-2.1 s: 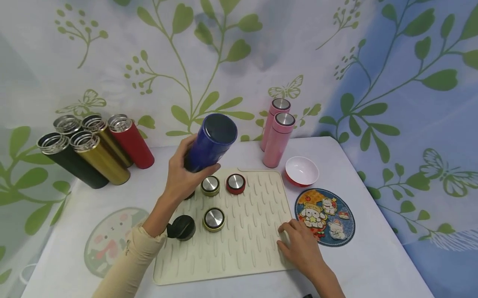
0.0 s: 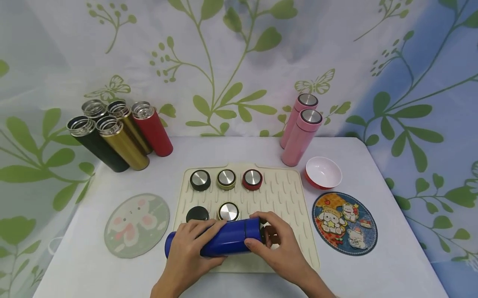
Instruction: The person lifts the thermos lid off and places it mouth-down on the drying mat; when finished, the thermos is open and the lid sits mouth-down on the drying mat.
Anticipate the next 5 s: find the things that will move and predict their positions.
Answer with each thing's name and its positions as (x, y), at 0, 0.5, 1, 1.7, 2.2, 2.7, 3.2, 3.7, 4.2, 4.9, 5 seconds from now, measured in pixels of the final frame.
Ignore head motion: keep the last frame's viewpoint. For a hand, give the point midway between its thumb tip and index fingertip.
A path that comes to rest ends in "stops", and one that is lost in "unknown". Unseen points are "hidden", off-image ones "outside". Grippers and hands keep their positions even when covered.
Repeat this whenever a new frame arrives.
blue thermos body: (207, 241) (204, 238) (208, 226) (208, 231) (205, 237) stops
blue thermos lid: (253, 233) (253, 232) (258, 219) (256, 223) (251, 230) stops
left hand: (229, 240) (227, 239) (231, 225) (231, 232) (227, 238) stops
right hand: (251, 228) (252, 227) (252, 212) (252, 221) (244, 229) (248, 225) (250, 231) stops

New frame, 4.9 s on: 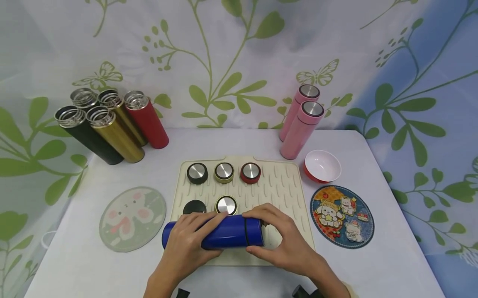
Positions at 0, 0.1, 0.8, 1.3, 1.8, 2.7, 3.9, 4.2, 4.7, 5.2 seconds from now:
blue thermos body: (205, 233) (205, 234) (204, 233) (203, 233) (207, 233) (203, 237) (207, 237) (212, 231) (192, 222) (184, 217)
blue thermos lid: (254, 232) (253, 229) (254, 227) (253, 226) (256, 227) (253, 230) (257, 226) (260, 216) (260, 206) (254, 206)
left hand: (229, 233) (228, 233) (228, 233) (228, 232) (230, 233) (228, 236) (228, 236) (222, 231) (203, 222) (192, 218)
right hand: (248, 232) (248, 229) (251, 226) (250, 226) (251, 224) (246, 233) (251, 229) (258, 215) (255, 207) (252, 206)

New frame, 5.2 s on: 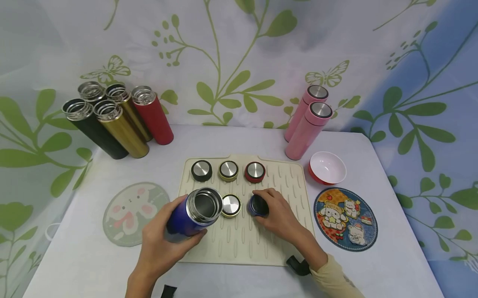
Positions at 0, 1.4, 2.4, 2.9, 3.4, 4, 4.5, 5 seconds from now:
blue thermos body: (190, 215) (147, 158) (151, 134) stops
left hand: (198, 216) (150, 155) (150, 132) (145, 131) (149, 147) (153, 148) (202, 143) (272, 138)
right hand: (256, 206) (299, 229) (295, 237) stops

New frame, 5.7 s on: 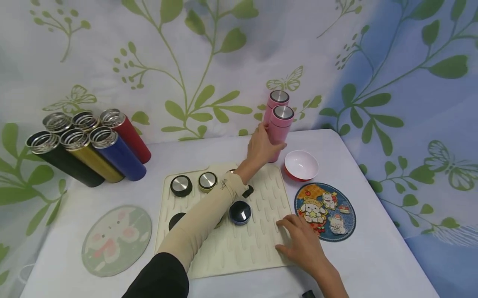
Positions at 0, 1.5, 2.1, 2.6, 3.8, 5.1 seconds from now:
pink thermos body: (277, 137) (245, 149) (203, 188) (193, 218) (185, 236) (188, 237)
pink thermos lid with steel top: (282, 115) (244, 113) (226, 172) (239, 209) (229, 223) (233, 223)
left hand: (280, 133) (252, 138) (216, 186) (215, 215) (209, 231) (212, 232)
right hand: (280, 237) (279, 236) (279, 235) (257, 212) (224, 229) (232, 220)

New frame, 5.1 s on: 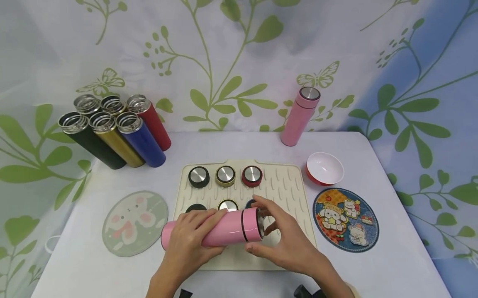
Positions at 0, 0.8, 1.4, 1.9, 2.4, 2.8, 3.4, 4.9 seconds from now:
pink thermos body: (204, 231) (202, 235) (204, 234) (204, 235) (206, 241) (205, 239) (206, 238) (191, 223)
pink thermos lid with steel top: (252, 224) (252, 228) (254, 227) (254, 228) (253, 238) (252, 232) (256, 231) (277, 177)
left hand: (228, 230) (229, 233) (230, 231) (231, 232) (232, 242) (231, 239) (230, 237) (201, 224)
right hand: (251, 221) (249, 223) (248, 231) (250, 238) (253, 248) (248, 232) (249, 234) (277, 177)

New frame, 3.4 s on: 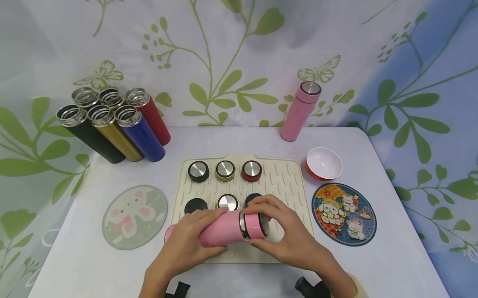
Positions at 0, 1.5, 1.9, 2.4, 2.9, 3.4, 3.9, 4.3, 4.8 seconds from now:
pink thermos body: (206, 232) (191, 217) (192, 217) (184, 207) (161, 173) (166, 144) (168, 124) (173, 121) (171, 119)
pink thermos lid with steel top: (256, 225) (276, 172) stops
left hand: (230, 231) (201, 218) (201, 218) (191, 211) (167, 175) (169, 146) (170, 124) (172, 118) (170, 117)
right hand: (249, 228) (276, 172) (278, 171) (292, 197) (299, 224) (299, 233) stops

